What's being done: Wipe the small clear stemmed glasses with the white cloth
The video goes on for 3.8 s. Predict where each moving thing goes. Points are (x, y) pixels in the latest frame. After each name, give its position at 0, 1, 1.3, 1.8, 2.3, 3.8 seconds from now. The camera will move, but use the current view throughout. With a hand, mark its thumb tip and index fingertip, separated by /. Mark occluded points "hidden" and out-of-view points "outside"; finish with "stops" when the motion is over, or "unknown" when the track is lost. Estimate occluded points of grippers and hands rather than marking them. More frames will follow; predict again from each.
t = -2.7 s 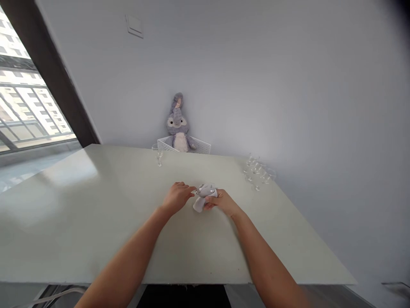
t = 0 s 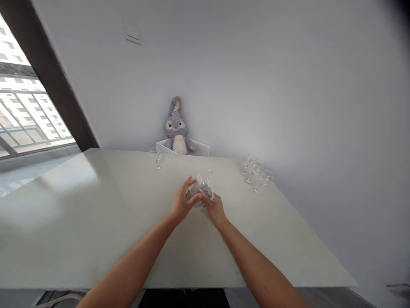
white cloth: (201, 190) (200, 191) (198, 209) (198, 196) (192, 217) (195, 217)
small clear stemmed glass: (199, 188) (183, 184) (197, 190) (185, 187) (186, 189) hidden
left hand: (199, 194)/(194, 179) (189, 186)/(183, 179) (195, 199)/(198, 184) (189, 187)/(183, 181) (192, 195)/(178, 180) (194, 193)/(191, 183)
right hand: (202, 194)/(202, 200) (195, 203)/(194, 203) (196, 213)/(193, 206) (197, 200)/(196, 194) (190, 210)/(188, 209) unknown

